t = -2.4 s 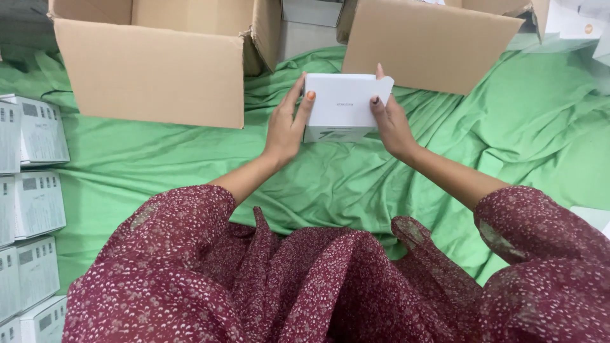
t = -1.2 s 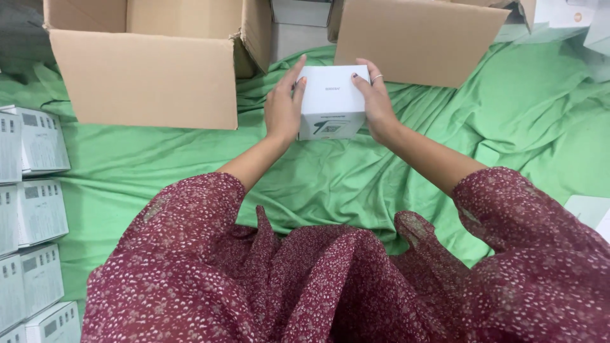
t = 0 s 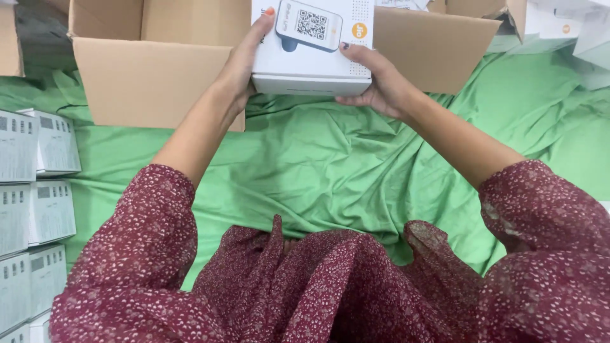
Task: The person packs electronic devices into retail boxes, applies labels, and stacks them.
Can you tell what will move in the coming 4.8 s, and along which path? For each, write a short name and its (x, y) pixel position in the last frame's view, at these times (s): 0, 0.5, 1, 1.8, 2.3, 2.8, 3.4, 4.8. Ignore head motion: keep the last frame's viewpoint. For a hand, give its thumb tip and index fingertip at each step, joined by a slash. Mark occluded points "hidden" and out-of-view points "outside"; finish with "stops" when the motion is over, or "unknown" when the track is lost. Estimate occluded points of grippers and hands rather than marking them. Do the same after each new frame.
white Jio retail box: (313, 46) (204, 50) outside outside outside outside hidden hidden
left hand: (268, 18)/(286, 27) (112, 7)/(155, 14) outside outside outside unknown
right hand: (354, 45)/(336, 48) outside/(247, 18) outside outside outside outside outside outside

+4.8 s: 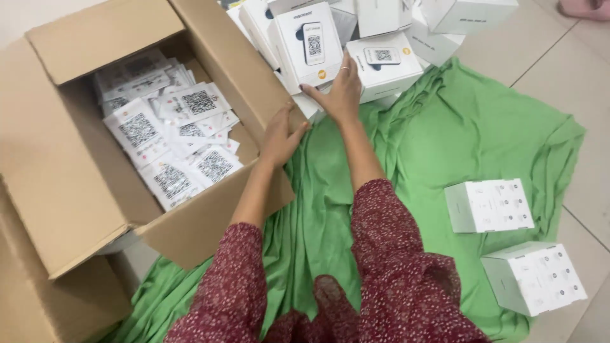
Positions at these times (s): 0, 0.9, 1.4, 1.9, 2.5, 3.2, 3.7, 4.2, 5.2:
white Jio retail box: (307, 48) (309, 54) (1, 242) outside outside outside outside outside outside
left hand: (304, 125)/(290, 105) (305, 122)/(286, 100) (109, 194)/(19, 163) outside (181, 331)/(105, 317) (170, 338)/(96, 311) (167, 335)/(99, 310) (154, 334)/(84, 309) (132, 299)/(139, 294)
right hand: (303, 89)/(349, 51) (312, 89)/(352, 56) (189, 207)/(183, 130) (85, 307)/(32, 247) (183, 306)/(125, 295) (173, 329)/(118, 301) (191, 303)/(121, 291) (181, 288)/(107, 271) (167, 248)/(180, 256)

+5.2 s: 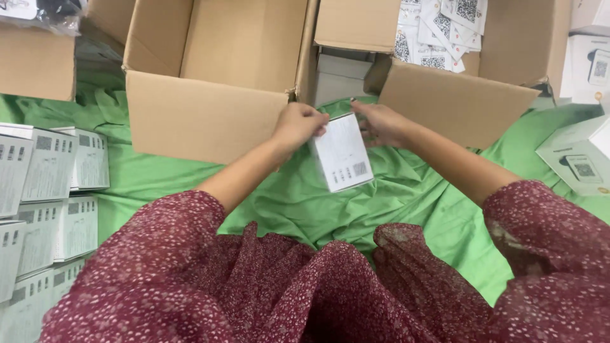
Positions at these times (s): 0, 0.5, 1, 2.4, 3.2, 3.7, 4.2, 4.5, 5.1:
white Jio retail box: (340, 152) (339, 154) (356, 110) (354, 117) (345, 120) (342, 117) (348, 109) stops
left hand: (326, 112)/(321, 117) (355, 195)/(358, 123) (333, 144)/(313, 76) (339, 153)/(378, 103) (328, 155)/(370, 102) (340, 161)/(363, 94) (351, 152)/(370, 89) stops
right hand: (355, 103)/(348, 120) (362, 124)/(349, 140) (420, 95)/(369, 122) (386, 137)/(378, 122) (367, 116)/(362, 119) (356, 116)/(352, 118) (374, 109)/(368, 115) (371, 106)/(367, 113) (371, 102)/(364, 103)

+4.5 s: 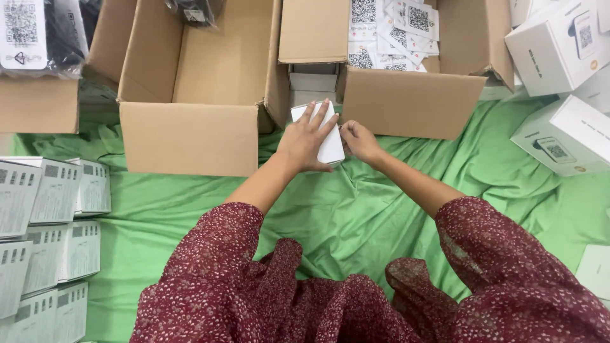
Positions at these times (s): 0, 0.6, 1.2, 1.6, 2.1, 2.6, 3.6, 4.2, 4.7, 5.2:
white Jio retail box: (318, 134) (317, 133) (316, 136) (316, 136) (308, 137) (301, 136) (315, 144) (311, 143) (316, 135) (326, 136)
left hand: (328, 174)/(336, 115) (327, 172)/(334, 114) (322, 176)/(333, 118) (329, 174)/(326, 112) (304, 174)/(311, 106) (320, 170)/(317, 108) (329, 136)/(313, 126) (328, 133)/(326, 131) (333, 127)/(329, 125) (312, 109)/(310, 101)
right hand: (342, 128)/(340, 135) (341, 125)/(335, 126) (336, 124)/(336, 136) (340, 126)/(341, 134) (330, 127)/(330, 129) (328, 125)/(330, 128) (330, 127)/(334, 125) (335, 137)/(333, 128) (338, 137)/(338, 124) (352, 128)/(355, 113)

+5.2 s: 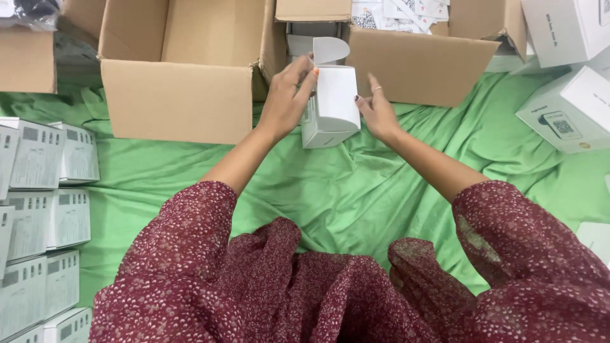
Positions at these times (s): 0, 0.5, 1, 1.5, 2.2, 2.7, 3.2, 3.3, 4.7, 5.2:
white Jio retail box: (330, 103) (326, 102) (323, 101) (327, 87) (324, 92) (331, 98) (324, 120) (324, 122) (319, 114) (320, 119)
left hand: (316, 70)/(313, 62) (312, 71)/(312, 66) (304, 61)/(300, 73) (294, 49)/(287, 34) (323, 68)/(320, 13) (299, 52)/(283, 4) (263, 75)/(258, 32) (299, 97)/(293, 47) (330, 109)/(331, 73) (344, 91)/(344, 56)
right hand: (357, 96)/(361, 80) (340, 114)/(318, 96) (334, 107)/(312, 105) (316, 114)/(312, 96) (333, 104)/(347, 105) (367, 117)/(378, 114) (376, 112)/(381, 94) (362, 118)/(359, 107) (353, 97)/(359, 74) (352, 72)/(358, 46)

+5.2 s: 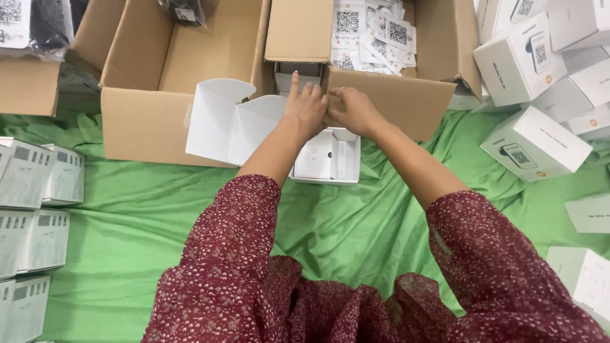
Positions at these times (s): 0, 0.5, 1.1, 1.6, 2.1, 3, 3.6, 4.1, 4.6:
black QR device in plastic bag: (187, 10) (187, 10) (187, 10) (187, 10) (187, 10) (187, 10) (189, 22) (195, 37) (209, 71)
left hand: (324, 126)/(323, 97) (316, 111)/(311, 78) (317, 102)/(307, 58) (265, 77)/(237, 44) (209, 77)/(198, 77) (243, 146)/(237, 145) (245, 150)/(236, 143) (242, 143)/(238, 142) (217, 79)/(219, 93)
right hand: (330, 110)/(334, 89) (341, 94)/(347, 71) (346, 92)/(360, 56) (312, 82)/(319, 46) (228, 65)/(231, 49) (225, 68)/(217, 37) (218, 63)/(201, 43) (226, 69)/(215, 57) (237, 89)/(228, 80)

